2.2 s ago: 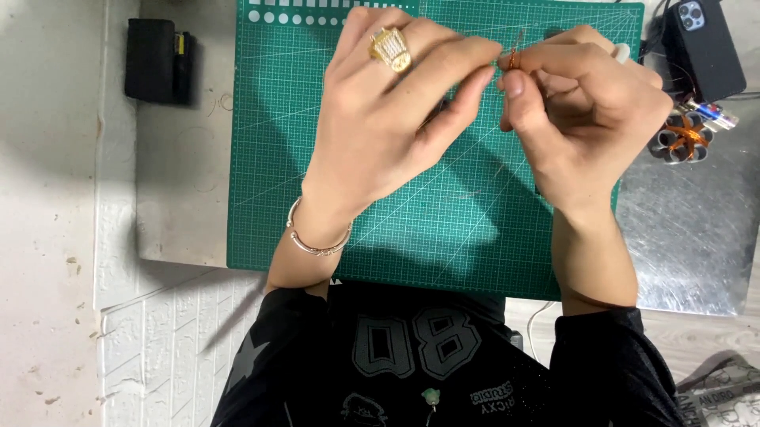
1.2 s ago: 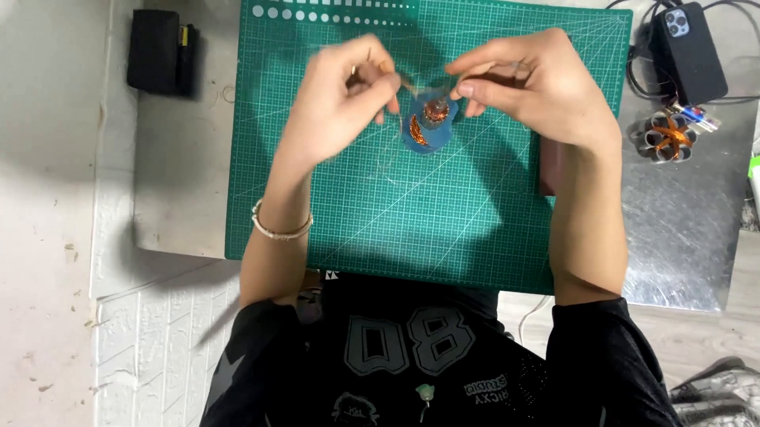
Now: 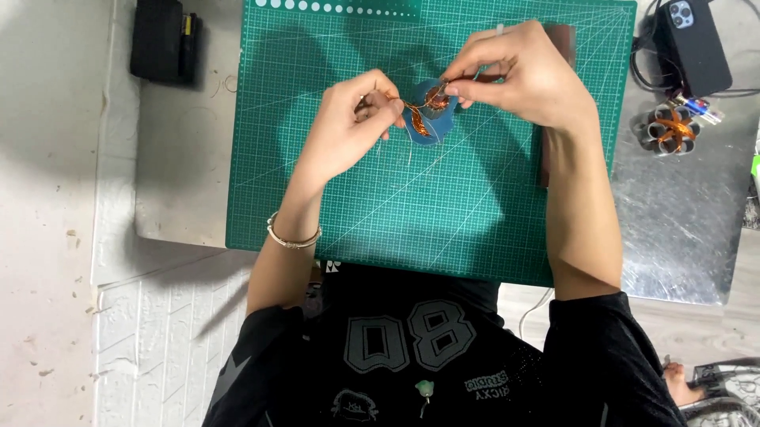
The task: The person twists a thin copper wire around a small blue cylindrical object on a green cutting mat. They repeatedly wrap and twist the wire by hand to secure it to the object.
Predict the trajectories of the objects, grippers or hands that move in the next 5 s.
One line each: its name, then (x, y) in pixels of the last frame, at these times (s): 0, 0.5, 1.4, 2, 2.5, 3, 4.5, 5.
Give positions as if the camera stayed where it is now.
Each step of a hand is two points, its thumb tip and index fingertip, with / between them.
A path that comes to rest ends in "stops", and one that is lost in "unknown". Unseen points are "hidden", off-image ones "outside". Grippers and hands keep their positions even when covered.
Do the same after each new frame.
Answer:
thin twisted copper wire: (416, 107) (420, 96) (447, 78) (445, 79) (445, 84) (418, 108) (423, 116) (422, 124)
left hand: (401, 102)/(399, 113) (414, 93)/(409, 95) (450, 84)/(446, 83) (449, 86)/(442, 89) (443, 91)/(442, 87) (405, 135)/(403, 110) (404, 125)/(418, 117) (417, 135)/(419, 128)
right hand: (445, 95)/(442, 84) (447, 95)/(439, 78) (450, 80)/(441, 84) (446, 79)/(444, 86) (448, 79)/(441, 85) (475, 56)/(474, 62) (440, 149)/(445, 136) (423, 157)/(424, 154)

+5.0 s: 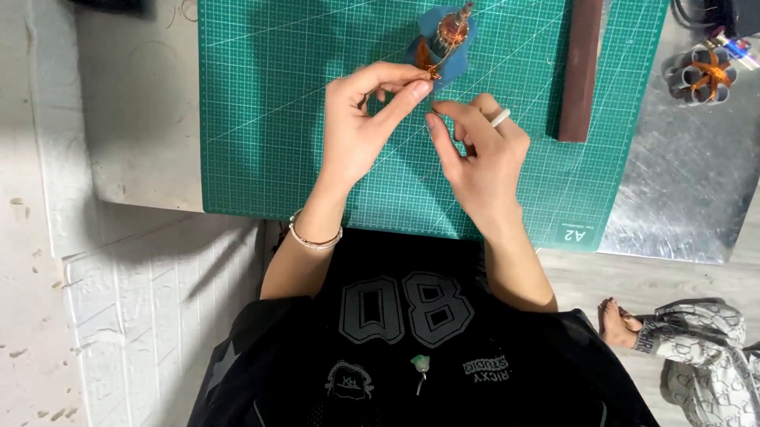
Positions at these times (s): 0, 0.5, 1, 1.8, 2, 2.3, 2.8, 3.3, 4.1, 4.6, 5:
thin twisted copper wire: (433, 74) (429, 70) (417, 64) (424, 67) (417, 67) (427, 67) (427, 79) (422, 72) (421, 61) (414, 59) (410, 56)
left hand: (426, 88)/(429, 79) (425, 86)/(428, 85) (412, 77)/(412, 81) (421, 86)/(419, 85) (417, 82)/(410, 84) (423, 94)/(416, 99) (432, 92)/(425, 97) (424, 83)/(416, 71) (408, 62)/(412, 57) (401, 62)/(409, 59) (401, 68)/(406, 55)
right hand: (432, 115)/(433, 111) (423, 122)/(433, 80) (476, 119)/(476, 122) (424, 117)/(425, 113) (423, 105)/(426, 103) (424, 103)/(424, 106) (424, 112)/(421, 121) (439, 102)/(439, 111) (430, 76)/(430, 76) (417, 71)/(415, 78) (417, 65)/(414, 66)

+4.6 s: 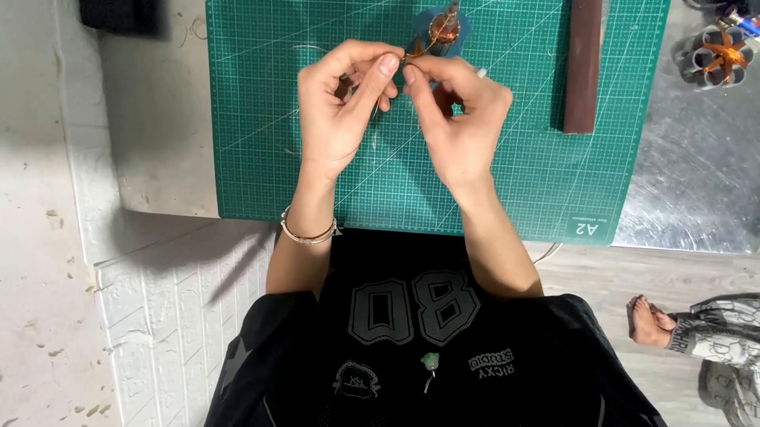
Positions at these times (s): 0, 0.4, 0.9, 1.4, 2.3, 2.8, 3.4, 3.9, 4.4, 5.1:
thin twisted copper wire: (405, 58) (401, 55) (397, 55) (396, 57) (398, 59) (402, 56) (402, 73) (413, 85) (425, 97) (429, 108)
left hand: (392, 62)/(400, 58) (393, 68)/(398, 55) (390, 81)/(396, 75) (388, 81)/(395, 80) (384, 66)/(387, 66) (387, 77)/(393, 63) (388, 83)/(395, 75) (404, 94)/(403, 98) (413, 103)/(414, 113) (417, 115)/(416, 123)
right hand: (409, 70)/(408, 76) (408, 64)/(406, 65) (403, 60)/(401, 64) (403, 60)/(400, 67) (410, 69)/(407, 73) (409, 68)/(406, 70) (411, 76)/(411, 77) (422, 90)/(428, 91) (428, 99)/(429, 100) (423, 113)/(430, 111)

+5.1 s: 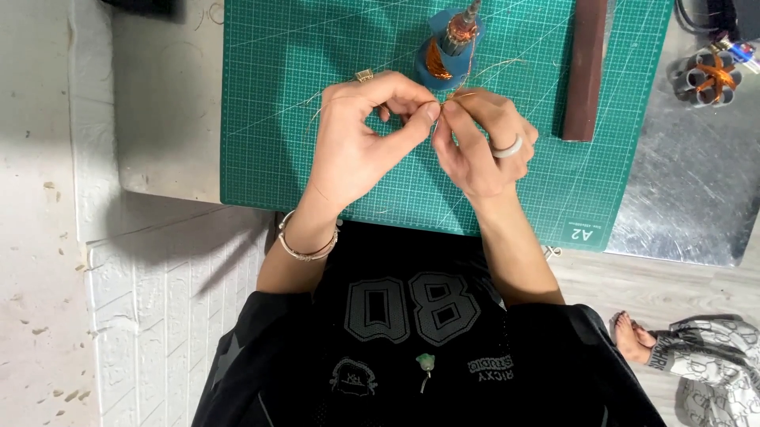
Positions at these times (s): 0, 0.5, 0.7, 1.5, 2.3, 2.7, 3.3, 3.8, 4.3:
thin twisted copper wire: (446, 101) (448, 109) (451, 111) (451, 117) (449, 112) (449, 114) (449, 113) (447, 120) (444, 120)
left hand: (435, 106)/(433, 114) (436, 116)/(435, 123) (437, 120)/(438, 127) (437, 126)/(436, 126) (431, 121)/(429, 126) (430, 122)/(428, 126) (432, 122)/(427, 129) (435, 129)/(432, 134) (435, 125)/(435, 132)
right hand: (440, 106)/(446, 104) (440, 120)/(450, 113) (439, 124)/(450, 116) (451, 120)/(462, 123) (464, 117)/(473, 126) (451, 132)/(462, 129) (468, 111)/(478, 109) (446, 120)/(455, 121) (441, 130)/(449, 121)

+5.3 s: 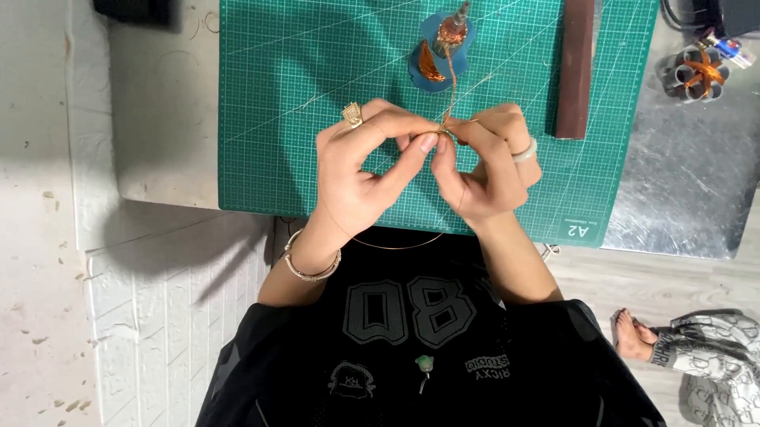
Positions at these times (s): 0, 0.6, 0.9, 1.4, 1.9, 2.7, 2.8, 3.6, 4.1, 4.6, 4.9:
thin twisted copper wire: (443, 126) (438, 126) (435, 123) (435, 124) (437, 128) (450, 136) (448, 135) (450, 133) (452, 138) (448, 146) (449, 150)
left hand: (431, 135)/(436, 132) (430, 132)/(429, 140) (428, 130)/(426, 138) (423, 132)/(433, 139) (417, 135)/(436, 138) (427, 141)/(448, 141) (428, 139)/(446, 138) (442, 146)/(446, 133) (445, 148)/(449, 146) (434, 162)/(441, 171) (433, 166)/(442, 170)
right hand: (440, 135)/(450, 127) (433, 133)/(444, 125) (432, 134)/(443, 112) (430, 132)/(435, 128) (444, 131)/(434, 135) (451, 139)/(443, 141) (449, 139)/(439, 142) (457, 134)/(449, 143) (461, 140)/(453, 159) (474, 135)/(464, 158) (473, 143)/(463, 158)

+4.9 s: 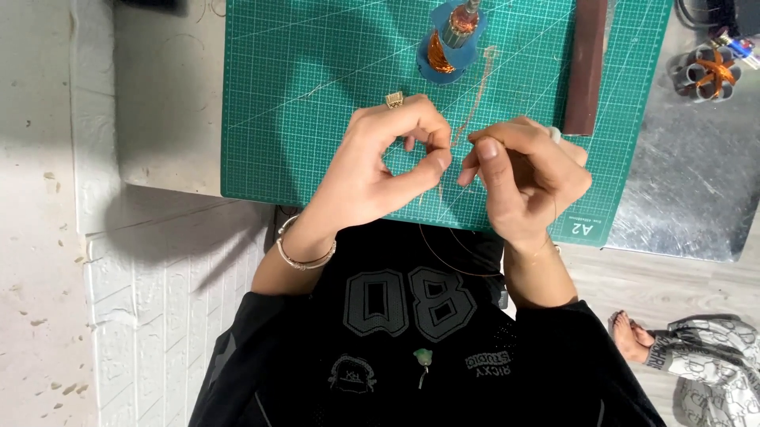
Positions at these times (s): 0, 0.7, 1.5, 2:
thin twisted copper wire: (457, 139) (464, 134) (456, 133) (450, 124)
left hand: (440, 155)/(450, 158) (441, 144)/(453, 141) (441, 133)/(448, 142) (434, 126)/(449, 130)
right hand: (482, 132)/(471, 148) (474, 136)/(470, 151) (454, 130)/(453, 149) (453, 134)/(449, 143)

